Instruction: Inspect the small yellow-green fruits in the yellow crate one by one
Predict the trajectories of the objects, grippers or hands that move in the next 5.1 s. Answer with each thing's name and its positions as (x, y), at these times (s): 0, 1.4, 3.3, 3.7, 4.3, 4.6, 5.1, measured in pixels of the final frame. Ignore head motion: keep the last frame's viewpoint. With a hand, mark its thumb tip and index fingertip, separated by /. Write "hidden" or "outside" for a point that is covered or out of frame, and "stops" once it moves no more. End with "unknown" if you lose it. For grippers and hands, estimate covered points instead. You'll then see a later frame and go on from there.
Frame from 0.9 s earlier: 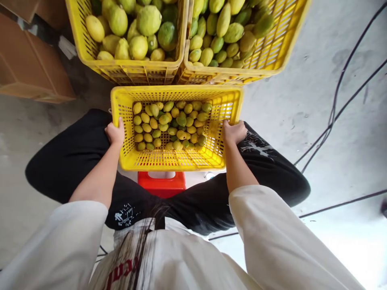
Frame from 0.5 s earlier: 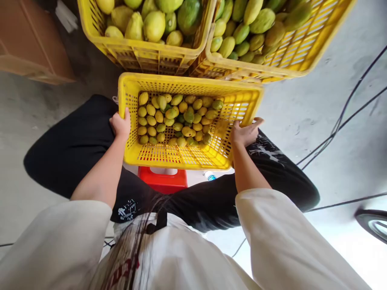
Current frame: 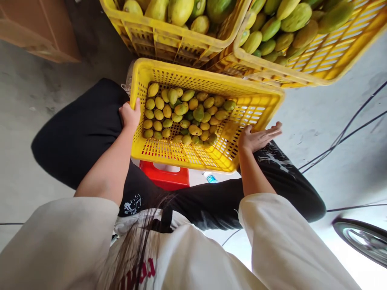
yellow plastic crate of small fruits: (198, 115) (203, 112) (197, 137) (197, 152) stops
small yellow fruit: hidden hidden hidden (174, 160) (172, 153) stops
left hand: (137, 97)/(138, 108) (140, 98)/(139, 110) (144, 119)/(133, 106) (183, 151)/(179, 150) (176, 143)/(171, 141) (170, 142)/(172, 136) (179, 146)/(174, 135)
right hand: (248, 131)/(277, 120) (180, 142)/(176, 135) (175, 125)/(174, 138) (171, 154)/(181, 157) (200, 141)/(197, 144) (207, 150)/(207, 139) (201, 153)/(205, 137)

